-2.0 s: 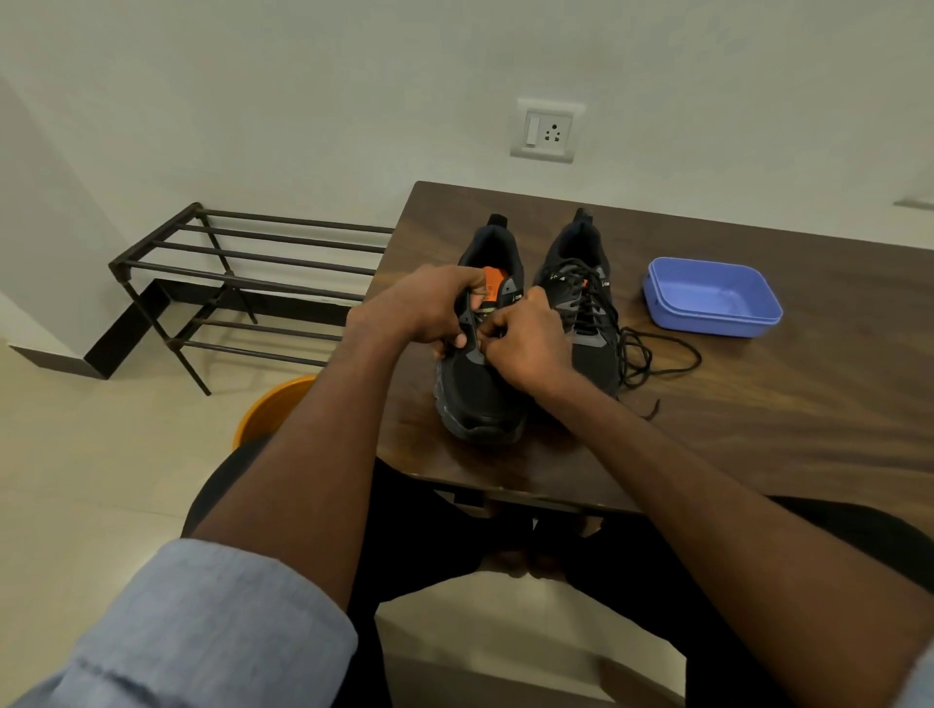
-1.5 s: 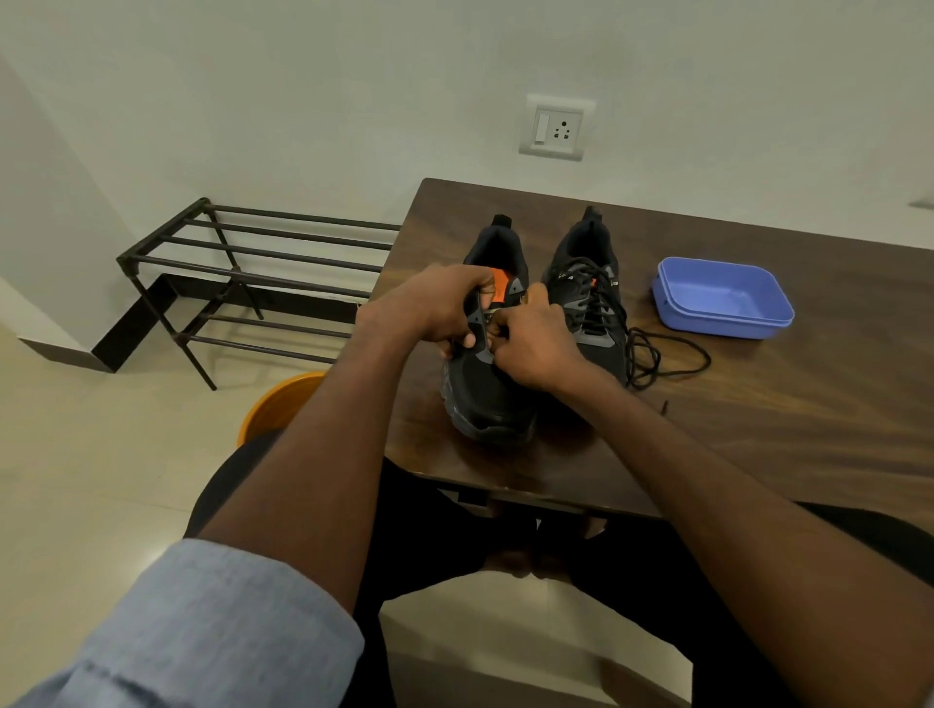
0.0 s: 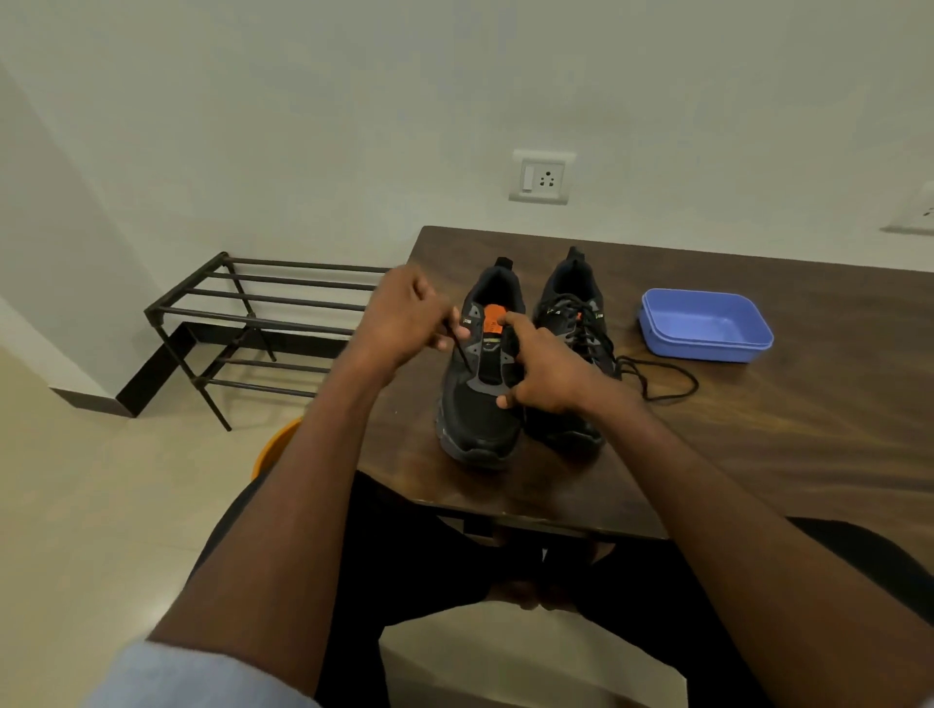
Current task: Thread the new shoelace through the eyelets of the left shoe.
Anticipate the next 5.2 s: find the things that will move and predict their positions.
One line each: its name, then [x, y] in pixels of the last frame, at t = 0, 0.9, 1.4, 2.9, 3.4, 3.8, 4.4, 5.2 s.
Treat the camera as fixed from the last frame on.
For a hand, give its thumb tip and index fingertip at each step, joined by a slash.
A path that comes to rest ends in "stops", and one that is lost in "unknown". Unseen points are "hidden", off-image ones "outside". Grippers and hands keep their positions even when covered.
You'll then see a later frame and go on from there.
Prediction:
black shoe with orange tongue tab: [483, 372] [486, 354] [478, 356] [483, 351] [485, 348] stops
black shoelace: [636, 374] [641, 371] [639, 395] [513, 368] [558, 324] [625, 286] [593, 266] [498, 354]
left hand: [440, 301]/[434, 302] [456, 287]/[466, 300] [461, 336]/[453, 340] [478, 351]/[462, 339] [481, 349]/[465, 338] [481, 346]/[466, 336] [481, 340]/[465, 328] [468, 318]/[467, 325]
right hand: [494, 405]/[495, 313] [511, 382]/[499, 350] [467, 388]/[488, 351] [512, 370]/[514, 338] [561, 317]/[552, 344] [639, 326]/[640, 339] [597, 266]/[597, 282] [517, 374]/[515, 322]

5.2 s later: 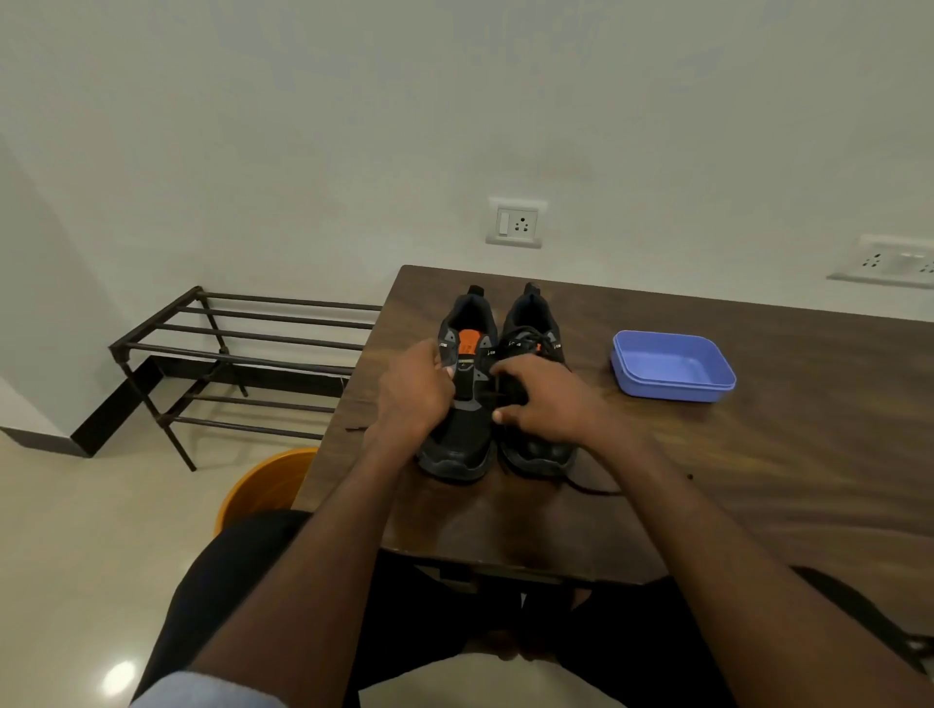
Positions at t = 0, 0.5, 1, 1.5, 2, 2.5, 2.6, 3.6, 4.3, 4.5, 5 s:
black shoe with orange tongue tab: [463, 388] [448, 388] [448, 389] [446, 387] [446, 383] [439, 385] [439, 385] [473, 398] [475, 397] stops
black shoelace: [474, 397] [410, 379] [432, 390] [435, 400] [420, 377] [451, 372] [461, 351] [482, 410] [482, 409] [491, 411] [484, 299]
left hand: [445, 361]/[444, 369] [407, 287]/[395, 295] [428, 366]/[424, 373] [441, 403]/[426, 394] [396, 342]/[399, 350] [438, 319]/[431, 348] [454, 306]/[449, 338] [478, 411]/[457, 391] [461, 412]/[453, 408] [456, 395]/[452, 400] [490, 226]/[502, 235]
right hand: [493, 418]/[491, 365] [463, 433]/[490, 384] [459, 433]/[478, 387] [455, 427]/[478, 391] [458, 429]/[476, 388] [495, 347]/[488, 369] [505, 328]/[481, 330] [507, 406]/[498, 401] [532, 412]/[489, 381] [520, 417]/[527, 424] [525, 258]/[499, 256]

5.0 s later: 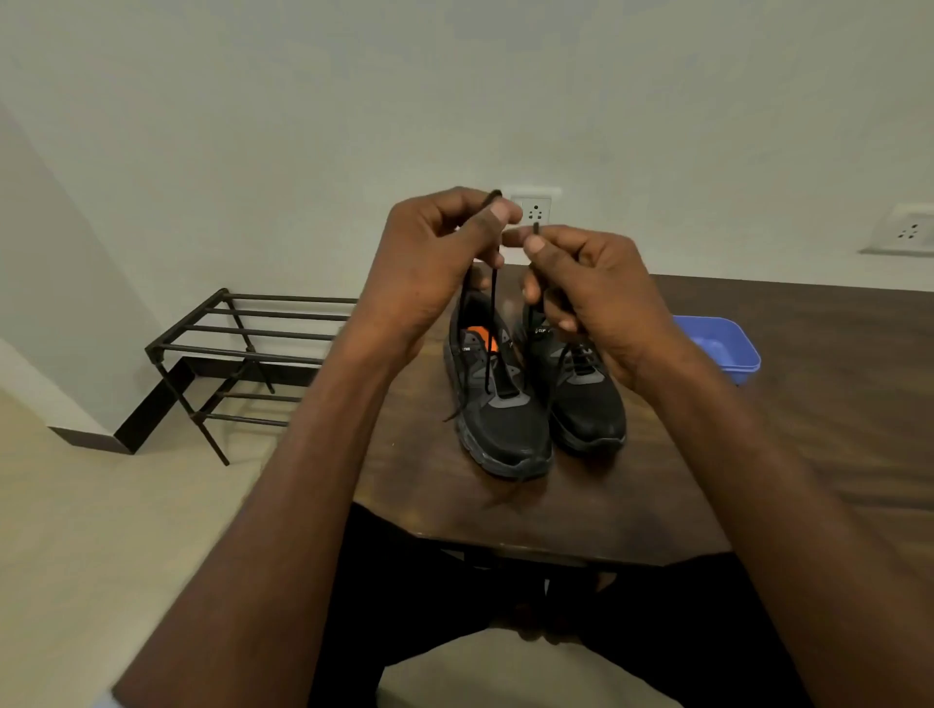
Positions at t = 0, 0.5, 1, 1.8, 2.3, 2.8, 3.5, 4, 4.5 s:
black shoelace: [496, 285] [429, 392] [505, 397] [545, 324] [469, 396] [463, 404] [471, 464] [498, 389] [498, 387]
left hand: [500, 212]/[511, 220] [470, 284]/[441, 289] [483, 388]/[480, 388] [523, 311]/[535, 333] [509, 322]/[504, 332] [498, 337]/[498, 347] [493, 377]/[473, 379] [487, 388]/[482, 384] [492, 390]/[491, 379]
right hand: [536, 242]/[510, 242] [529, 360]/[515, 324] [517, 394]/[533, 390] [580, 282]/[570, 287] [525, 342]/[521, 350] [513, 349]/[505, 349] [506, 372]/[500, 370] [505, 379]/[497, 376] [504, 388]/[509, 373]

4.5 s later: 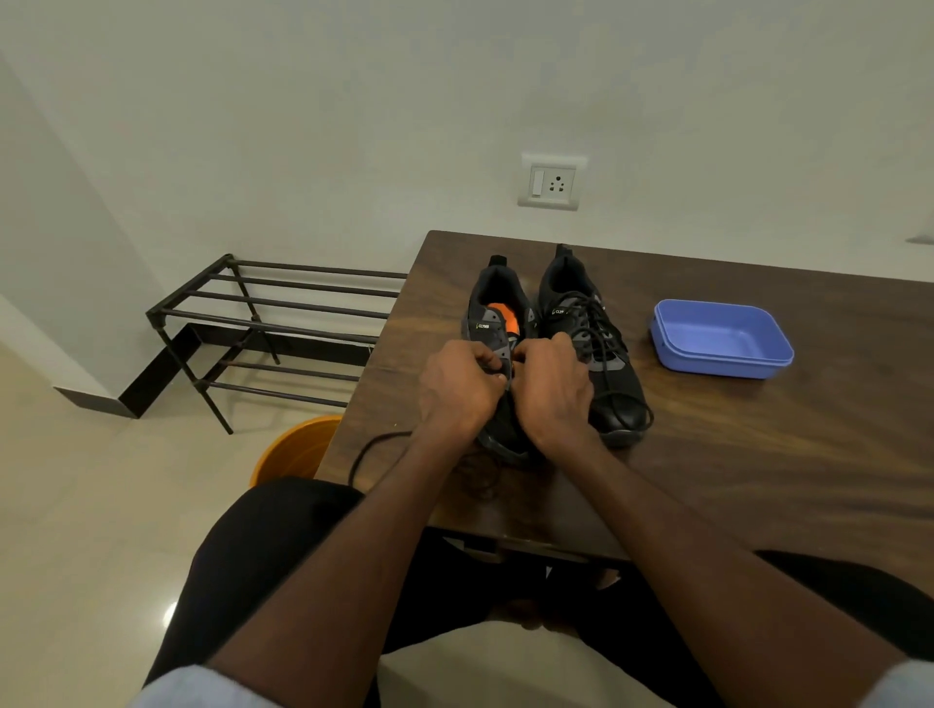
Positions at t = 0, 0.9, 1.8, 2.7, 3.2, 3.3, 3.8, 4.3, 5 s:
black shoelace: [509, 371] [506, 372] [504, 366] [477, 367] [461, 390] [453, 389] [441, 411] [435, 407] [431, 413]
left hand: [502, 373]/[502, 362] [497, 364]/[500, 363] [493, 356]/[499, 361] [467, 252]/[476, 263] [483, 339]/[475, 347] [477, 308]/[473, 316] [485, 359]/[471, 358] [453, 321]/[465, 341] [453, 345]/[449, 355]
right hand: [515, 372]/[521, 356] [505, 373]/[521, 366] [514, 366]/[512, 364] [547, 341]/[538, 332] [511, 352]/[502, 324] [503, 389]/[499, 329] [499, 398]/[505, 325] [495, 396]/[498, 342] [479, 382]/[487, 361]

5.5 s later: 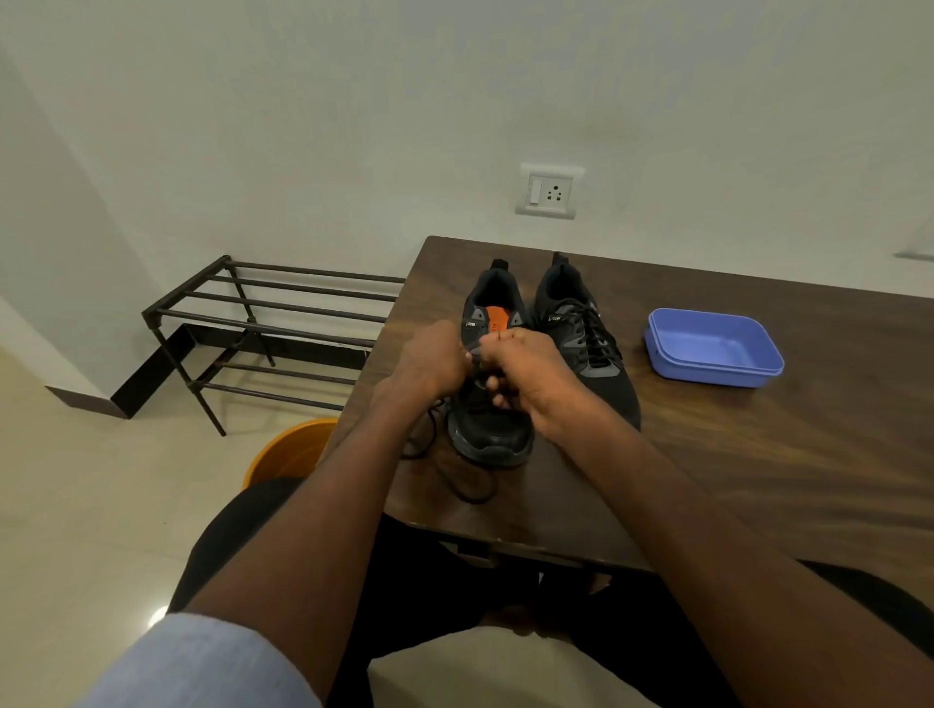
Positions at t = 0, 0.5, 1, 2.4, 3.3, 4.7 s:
black shoelace: [441, 416] [461, 392] [448, 400] [430, 420] [437, 433] [434, 430]
left hand: [466, 354]/[462, 364] [544, 285]/[555, 303] [531, 279]/[536, 313] [486, 331]/[489, 341] [505, 363]/[516, 359] [469, 360]/[505, 346]
right hand: [480, 357]/[477, 351] [566, 263]/[553, 260] [546, 299]/[554, 339] [538, 344]/[503, 303] [534, 355]/[522, 343] [522, 374]/[521, 381]

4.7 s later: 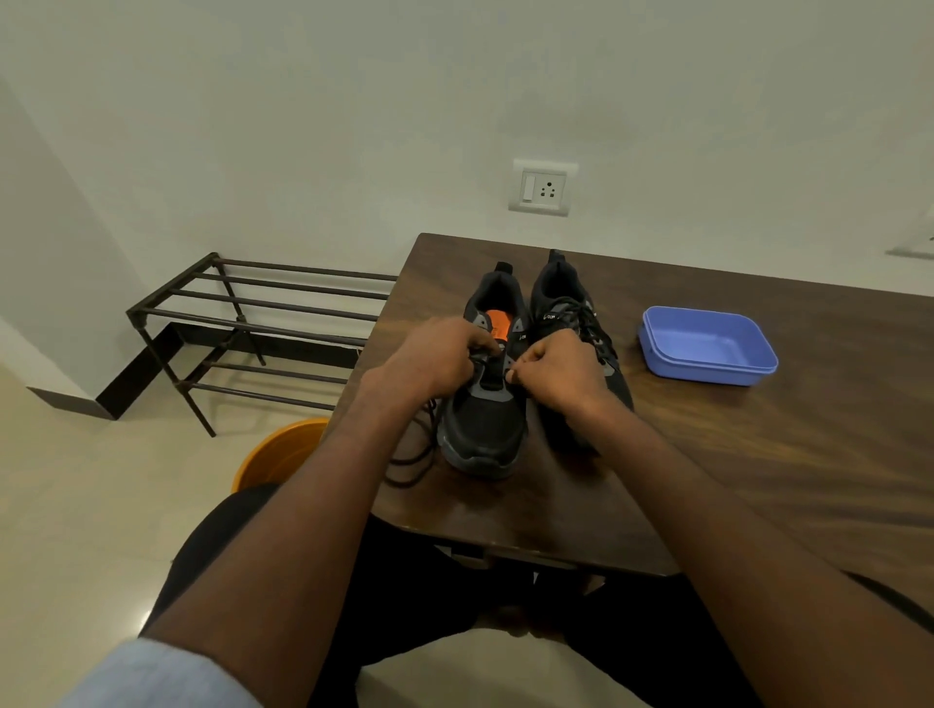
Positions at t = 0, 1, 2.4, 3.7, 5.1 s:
black shoelace: [426, 431] [533, 328] [523, 353] [517, 371] [463, 369]
left hand: [462, 359]/[499, 345] [465, 362]/[496, 344] [465, 357]/[497, 345] [512, 269]/[528, 321] [496, 319]/[490, 328]
right hand: [516, 374]/[515, 380] [574, 307]/[560, 311] [533, 345]/[546, 344] [559, 261]/[560, 256] [506, 338]/[500, 339]

